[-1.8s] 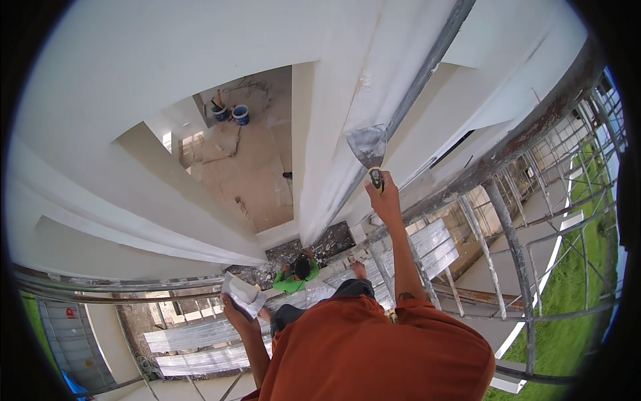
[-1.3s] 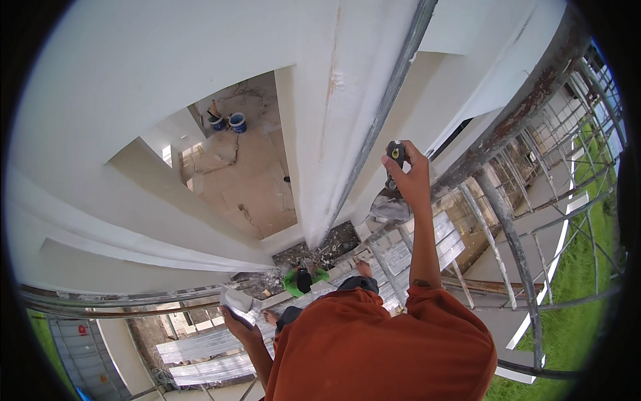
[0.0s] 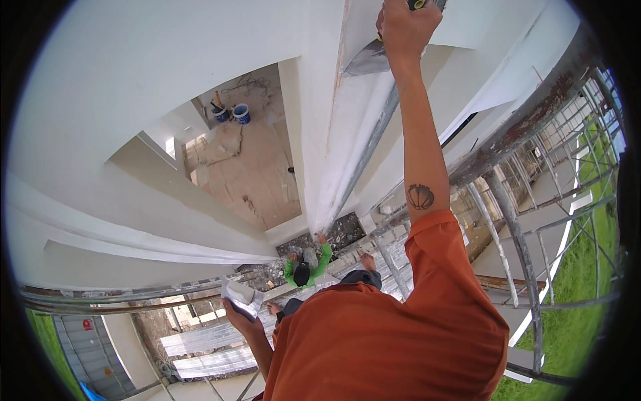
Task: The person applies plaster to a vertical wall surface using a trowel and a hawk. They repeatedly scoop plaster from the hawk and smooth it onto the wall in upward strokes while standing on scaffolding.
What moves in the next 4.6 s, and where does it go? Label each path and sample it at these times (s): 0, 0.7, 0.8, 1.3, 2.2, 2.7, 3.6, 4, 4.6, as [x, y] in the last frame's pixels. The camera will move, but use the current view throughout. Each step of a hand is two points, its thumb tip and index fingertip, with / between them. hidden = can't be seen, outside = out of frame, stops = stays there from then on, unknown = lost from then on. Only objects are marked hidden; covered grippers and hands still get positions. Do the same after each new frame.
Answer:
putty knife with black and yellow handle: [382, 50] [386, 50] [392, 44] [406, 42] [396, 56] [407, 44] [361, 78] [390, 56] [416, 50]
flat metal plaster plate (hawk): [242, 299] [244, 301] [246, 302] stops
left hand: [221, 301]/[228, 289] [223, 303]/[231, 292] [223, 303]/[230, 292] [228, 309]/[236, 298] [229, 312]/[238, 301] [228, 313]/[237, 302] [228, 311]/[234, 299] stops
right hand: outside/[409, 2] outside/[419, 5] outside outside/[451, 1] [428, 1]/[432, 26] outside/[440, 12] [387, 22]/[392, 40] outside/[424, 28] [457, 15]/[452, 40]

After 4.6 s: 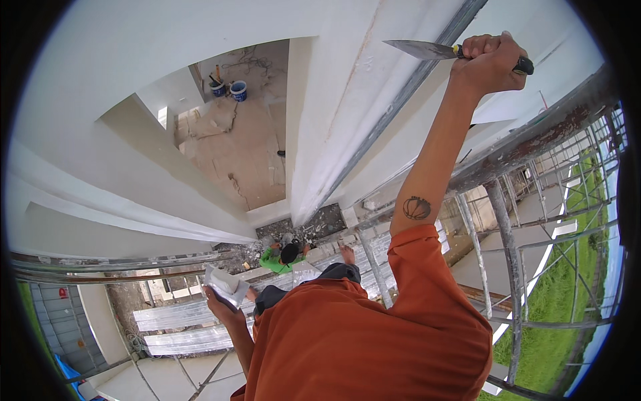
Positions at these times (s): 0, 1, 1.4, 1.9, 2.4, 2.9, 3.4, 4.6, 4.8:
putty knife with black and yellow handle: [444, 51] [435, 59] [424, 67] [447, 59] [427, 56] [434, 54] [441, 58] [423, 64] [453, 56]
flat metal plaster plate (hawk): [226, 288] [227, 288] [241, 285] stops
right hand: [490, 29]/[481, 50] [495, 46]/[489, 65] [479, 45]/[473, 62] [507, 51]/[502, 68] [475, 31]/[475, 53] [487, 29]/[485, 52] [481, 36]/[478, 59] [471, 37]/[468, 57] [512, 43]/[506, 67]

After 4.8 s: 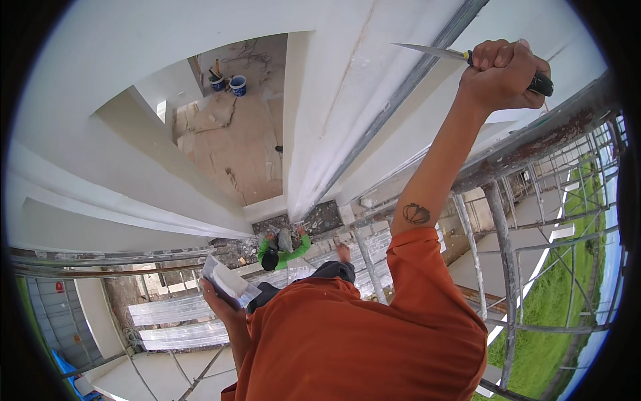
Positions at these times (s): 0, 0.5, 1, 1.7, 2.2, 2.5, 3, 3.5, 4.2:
putty knife with black and yellow handle: [457, 54] [399, 60] [428, 51] [427, 46] [454, 47] [435, 50] [454, 58] [392, 69] [420, 81]
right hand: [518, 43]/[511, 68] [435, 23]/[437, 38] [484, 23]/[483, 55] [480, 15]/[477, 41] [509, 26]/[510, 54] [489, 19]/[489, 45] [492, 31]/[490, 59] [437, 29]/[438, 48] [455, 55]/[454, 79]

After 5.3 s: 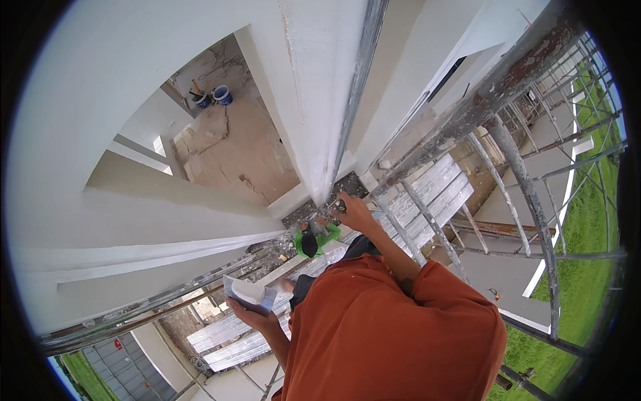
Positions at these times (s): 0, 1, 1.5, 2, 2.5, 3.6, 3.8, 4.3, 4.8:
putty knife with black and yellow handle: [335, 205] [326, 201] [277, 275] [298, 219] [321, 195] [326, 153] [322, 146] [302, 163] [312, 150]
flat metal plaster plate (hawk): [249, 296] [236, 267] [227, 283] [224, 283] [249, 262] [232, 292] [228, 291] [233, 280] [232, 295]
left hand: [226, 301]/[228, 288] [209, 283]/[215, 273] [223, 315]/[208, 292] [212, 302]/[215, 287] [223, 277]/[232, 267] [209, 302]/[213, 289] [206, 303]/[211, 289] [209, 292]/[212, 279] [209, 304]/[214, 291]
right hand: [332, 206]/[341, 198] [343, 224]/[339, 226] [302, 286]/[303, 292] [318, 245]/[319, 246] [328, 223]/[321, 216] [324, 175]/[330, 158] [318, 167]/[327, 147] [300, 181]/[307, 159] [302, 170]/[313, 154]

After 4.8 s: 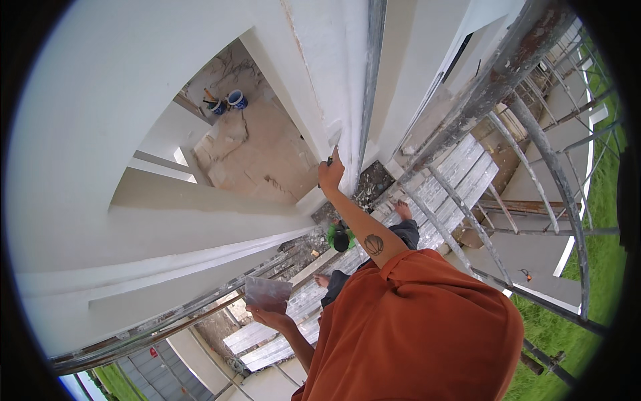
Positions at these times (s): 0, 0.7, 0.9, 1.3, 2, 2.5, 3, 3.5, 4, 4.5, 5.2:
putty knife with black and yellow handle: [334, 144] [334, 150] [319, 175] [338, 157] [301, 260] [347, 217] [330, 238] [350, 174] [316, 179] [327, 247] [346, 163]
flat metal plaster plate (hawk): [267, 296] [263, 306] [270, 308] [266, 305] [291, 276] [287, 270] [297, 267] [274, 319] [283, 327] [299, 269] [289, 308]
left hand: [246, 307]/[249, 294] [243, 321]/[247, 306] [248, 319]/[252, 304] [244, 320]/[249, 303] [274, 274]/[284, 264] [264, 275]/[272, 262] [299, 288]/[293, 274] [264, 325]/[269, 322] [272, 335]/[278, 331] [280, 266]/[290, 257] [270, 313]/[276, 302]
right hand: [326, 165]/[336, 148] [324, 168]/[335, 152] [320, 189]/[325, 172] [329, 172]/[340, 157] [328, 263]/[307, 260] [359, 225]/[345, 221] [348, 243]/[336, 242] [349, 186]/[353, 174] [311, 191]/[317, 179] [356, 251]/[335, 247] [347, 165]/[348, 161]

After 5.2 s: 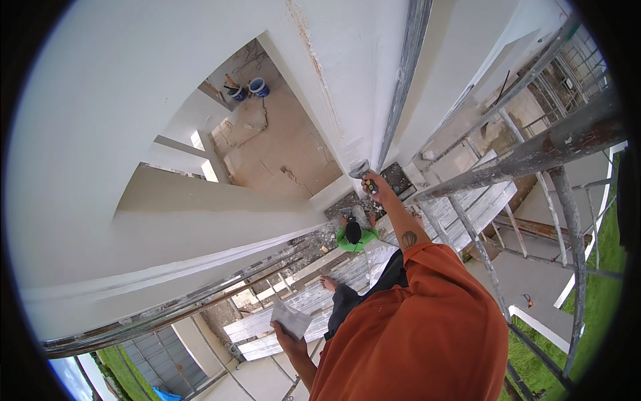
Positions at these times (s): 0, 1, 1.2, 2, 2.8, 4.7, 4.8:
putty knife with black and yellow handle: [364, 175] [366, 147] [366, 146] [336, 268] [343, 251] [317, 292] [323, 278]
flat metal plaster plate (hawk): [290, 320] [299, 297] [301, 293] [309, 275] [294, 291] [290, 283] [293, 285]
left hand: [271, 323]/[278, 312] [281, 301]/[289, 290] [283, 295]/[291, 285] [291, 265]/[306, 253] [292, 311]/[286, 292] [277, 281]/[285, 270] [279, 277]/[287, 266]
right hand: [365, 178]/[365, 174] [377, 143]/[376, 144] [379, 143]/[373, 139] [375, 276]/[342, 281] [365, 269]/[349, 261] [347, 299]/[319, 295] [351, 291]/[326, 286]

